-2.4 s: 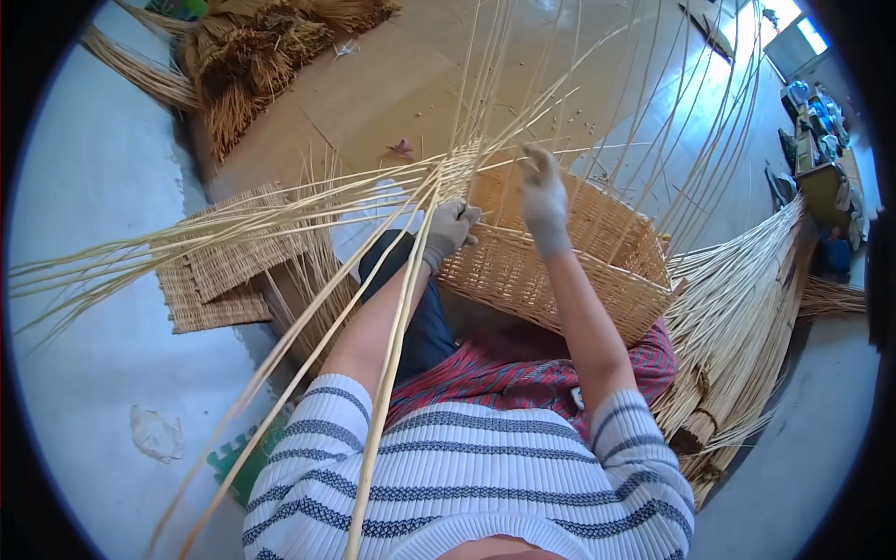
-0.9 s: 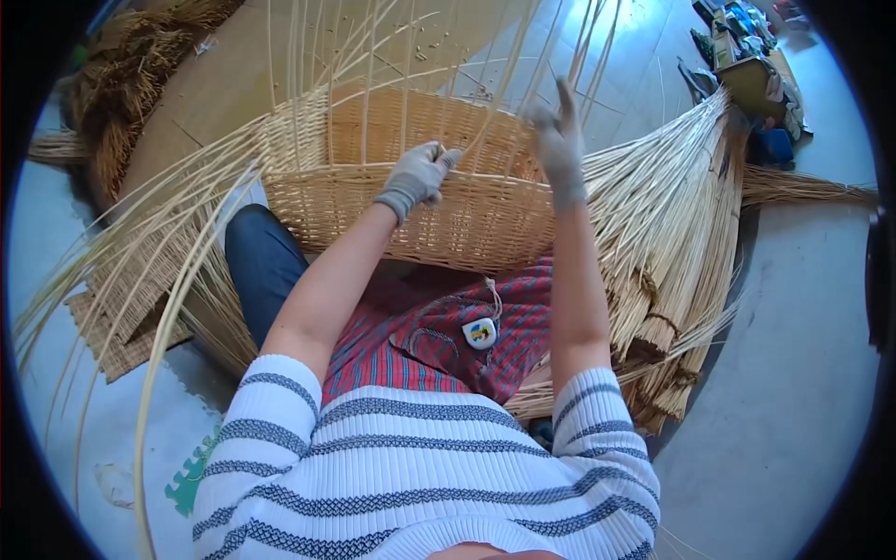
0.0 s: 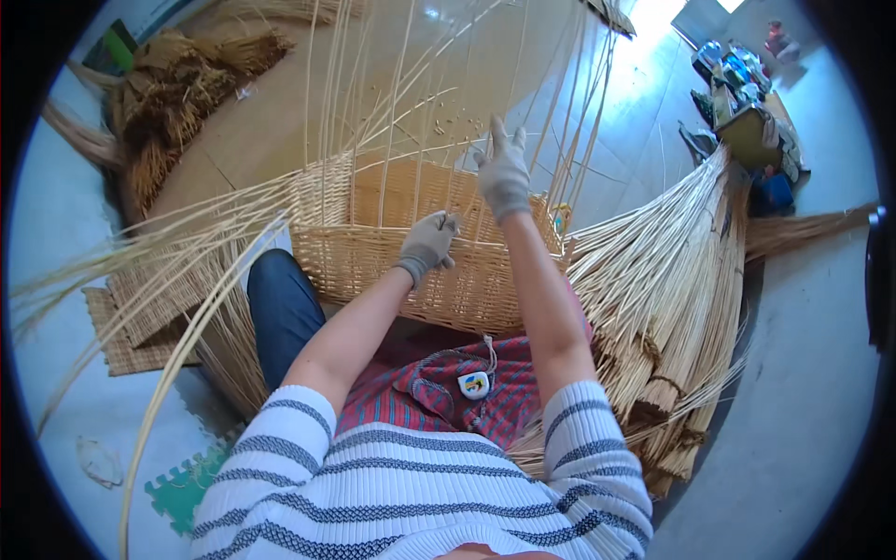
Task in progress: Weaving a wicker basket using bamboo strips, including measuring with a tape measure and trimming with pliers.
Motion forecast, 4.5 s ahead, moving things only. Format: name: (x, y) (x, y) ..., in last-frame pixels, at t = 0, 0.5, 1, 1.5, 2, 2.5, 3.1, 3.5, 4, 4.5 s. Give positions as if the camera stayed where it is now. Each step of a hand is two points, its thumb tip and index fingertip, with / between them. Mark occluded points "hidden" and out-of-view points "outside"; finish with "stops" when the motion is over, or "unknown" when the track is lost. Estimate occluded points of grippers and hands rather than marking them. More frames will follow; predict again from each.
rectangular wicker basket with long unwoven strips: (427, 241) (432, 243) (432, 244) (422, 247) (421, 246) (413, 242) (384, 233) (386, 228) (412, 231) (411, 232)
left hand: (461, 220)/(456, 229) (494, 233)/(489, 212) (525, 241)/(505, 235) (515, 233)/(508, 239) (504, 250)/(505, 239) (250, 244)/(251, 244) (265, 231)/(267, 205) (223, 247)/(234, 231) (328, 235)/(323, 218) (330, 225)/(320, 210)
right hand: (501, 150)/(514, 120) (591, 268)/(588, 265) (599, 248)/(602, 240) (545, 216)/(554, 241) (549, 222)/(554, 236) (379, 322)/(374, 317) (230, 361)/(240, 349) (448, 201)/(417, 219) (423, 215)/(426, 214) (432, 186)/(452, 166)

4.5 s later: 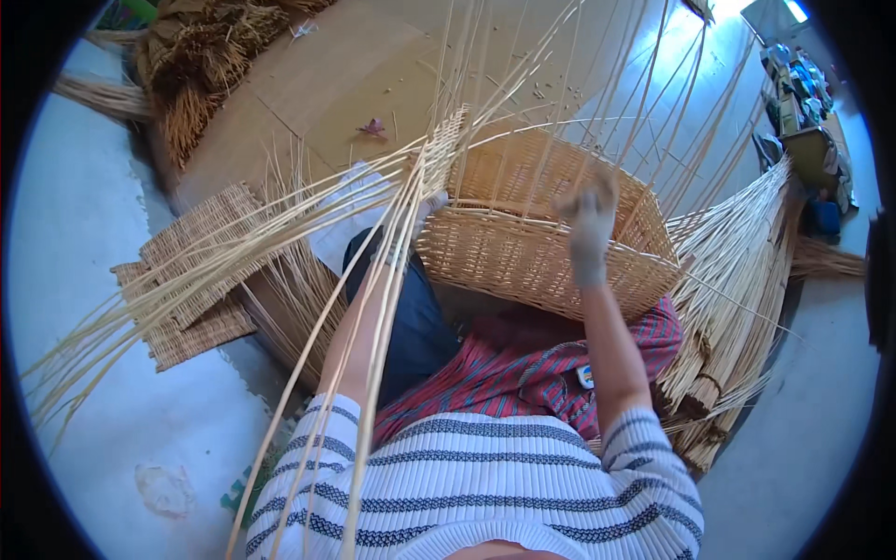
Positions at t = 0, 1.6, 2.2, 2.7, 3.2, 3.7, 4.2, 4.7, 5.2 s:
rectangular wicker basket with long unwoven strips: (546, 221) (547, 224) (558, 231) (563, 231) (551, 230) (560, 238) (556, 228) stops
left hand: (444, 196)/(425, 175) (560, 212)/(547, 208) (592, 266)/(624, 234) (631, 271)/(657, 251) (628, 260)/(648, 247) (477, 231)/(466, 208) (412, 230)/(403, 204) (406, 215)/(398, 181) (402, 207)/(397, 184)
right hand: (583, 181)/(599, 160) (639, 183)/(664, 160) (664, 185)/(693, 164) (708, 236)/(729, 223) (675, 258)/(682, 239) (664, 276)/(680, 262) (435, 126)/(475, 122) (433, 118)/(441, 118) (570, 193)/(549, 179)

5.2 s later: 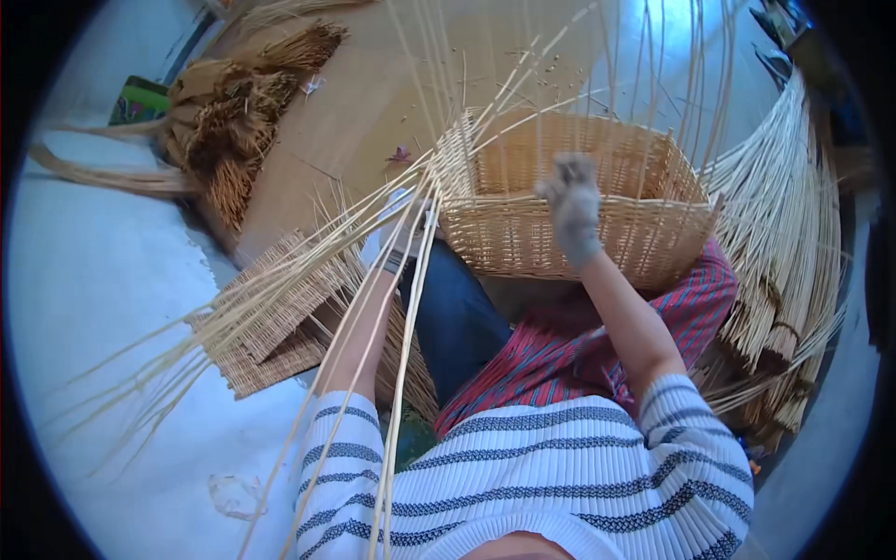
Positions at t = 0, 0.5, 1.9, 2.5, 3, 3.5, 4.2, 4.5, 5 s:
left hand: (433, 217)/(424, 197) (483, 184)/(481, 187) (481, 182)/(485, 191) (563, 186)/(557, 194) (568, 177)/(540, 169) (610, 189)/(599, 185) (666, 191)/(651, 191) (668, 200)/(657, 191) (387, 245)/(386, 237)
right hand: (571, 159)/(548, 153) (599, 208)/(599, 202) (519, 195)/(517, 183) (624, 155)/(632, 137) (659, 205)/(657, 196) (673, 166)/(685, 148) (711, 154)/(725, 128) (725, 241)/(721, 240) (683, 190)/(686, 184)

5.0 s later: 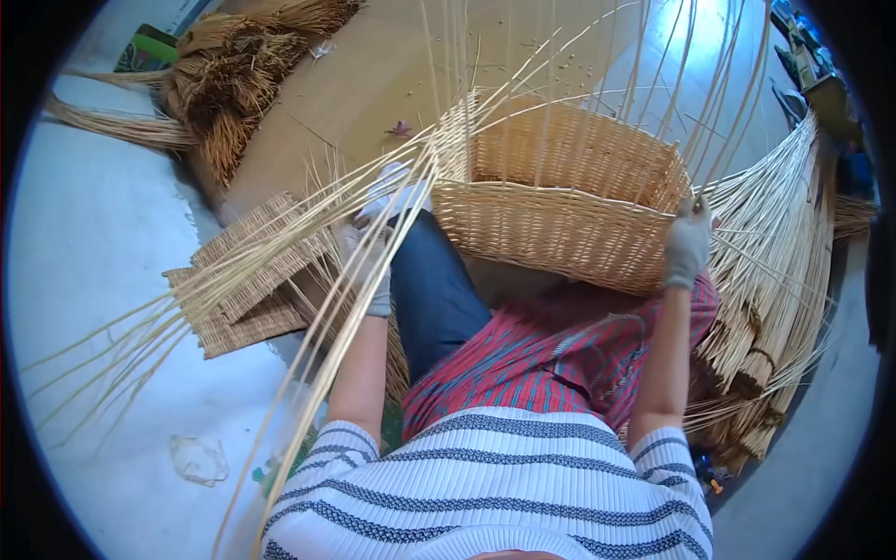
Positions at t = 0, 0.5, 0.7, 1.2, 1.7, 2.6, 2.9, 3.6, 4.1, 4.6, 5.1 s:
left hand: (377, 214)/(376, 207) (367, 225)/(362, 212) (401, 213)/(399, 196) (372, 235)/(382, 216) (478, 188)/(451, 169) (488, 183)/(487, 180) (520, 171)/(513, 190) (564, 172)/(555, 164) (582, 181)/(572, 177) (636, 203)/(619, 215) (682, 221)/(677, 220)
right hand: (680, 202)/(684, 197) (355, 349)/(340, 324) (373, 363)/(392, 342) (576, 182)/(567, 177) (571, 189)/(570, 179) (598, 200)/(601, 194) (557, 107)/(558, 82) (662, 204)/(660, 203) (687, 219)/(690, 209) (693, 149)/(705, 117) (721, 227)/(730, 219)

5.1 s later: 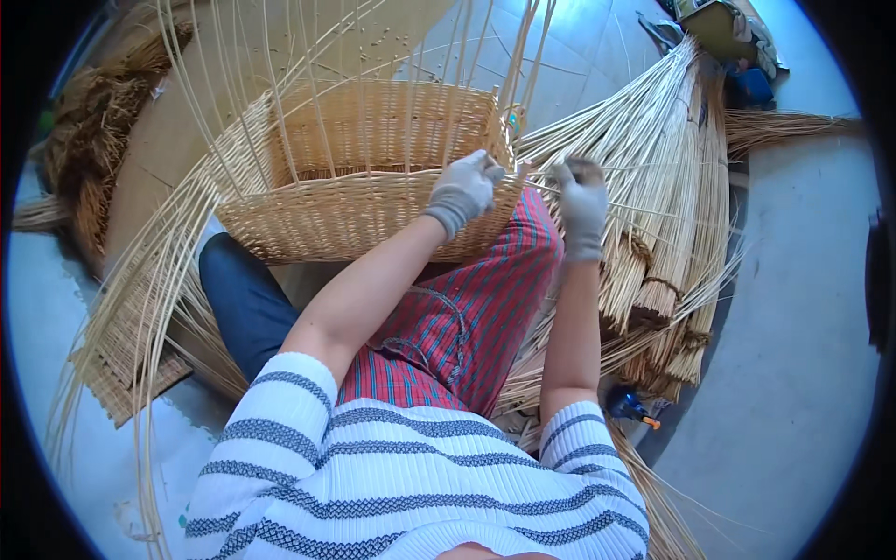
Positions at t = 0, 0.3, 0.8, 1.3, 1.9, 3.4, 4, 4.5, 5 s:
rectangular wicker basket with long unwoven strips: (371, 174) (366, 170) (383, 173) (376, 176) (378, 171) (371, 151) (369, 150) (368, 151) (371, 190)
left hand: (497, 168)/(493, 168) (494, 179)/(491, 166) (484, 208)/(514, 173) (486, 198)/(514, 177) (535, 126)/(542, 98) (529, 73)/(510, 84) (526, 92)/(529, 76) (231, 182)/(226, 178) (245, 232)/(233, 219)
right hand: (552, 161)/(564, 151) (614, 137)/(626, 129) (569, 164)/(569, 161) (496, 223)/(489, 194) (503, 165)/(522, 166) (507, 113)/(523, 117) (514, 103)/(531, 111) (516, 125)/(530, 119) (536, 164)/(561, 159)

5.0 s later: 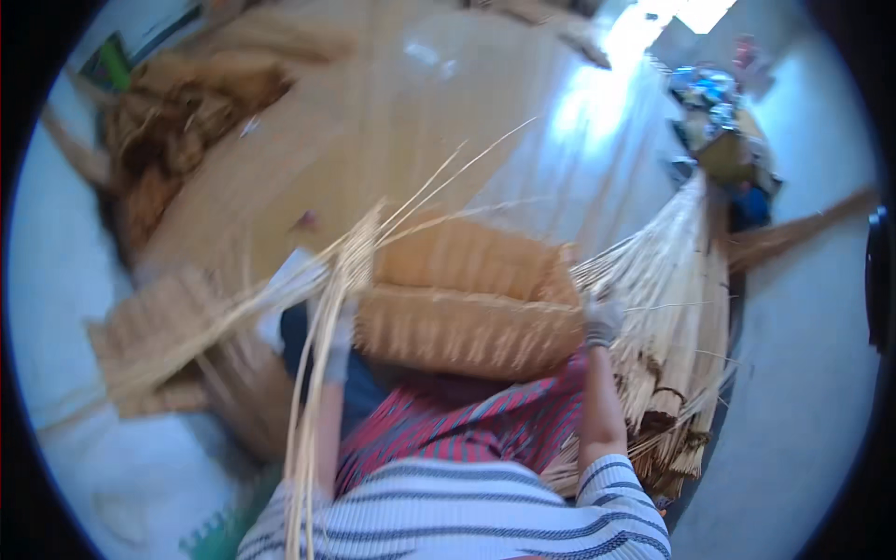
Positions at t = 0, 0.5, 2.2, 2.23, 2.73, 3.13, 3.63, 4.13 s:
left hand: (351, 298)/(337, 283) (319, 305)/(310, 278) (428, 266)/(412, 268) (441, 273)/(425, 278) (453, 288)/(443, 289) (505, 291)/(492, 298) (540, 299)/(544, 291) (555, 302)/(547, 302)
right hand: (587, 292)/(604, 289) (303, 394)/(267, 376) (513, 299)/(523, 294) (515, 299)/(524, 295) (546, 307)/(548, 297) (553, 264)/(572, 246) (604, 328)/(608, 321) (593, 333)/(607, 314)

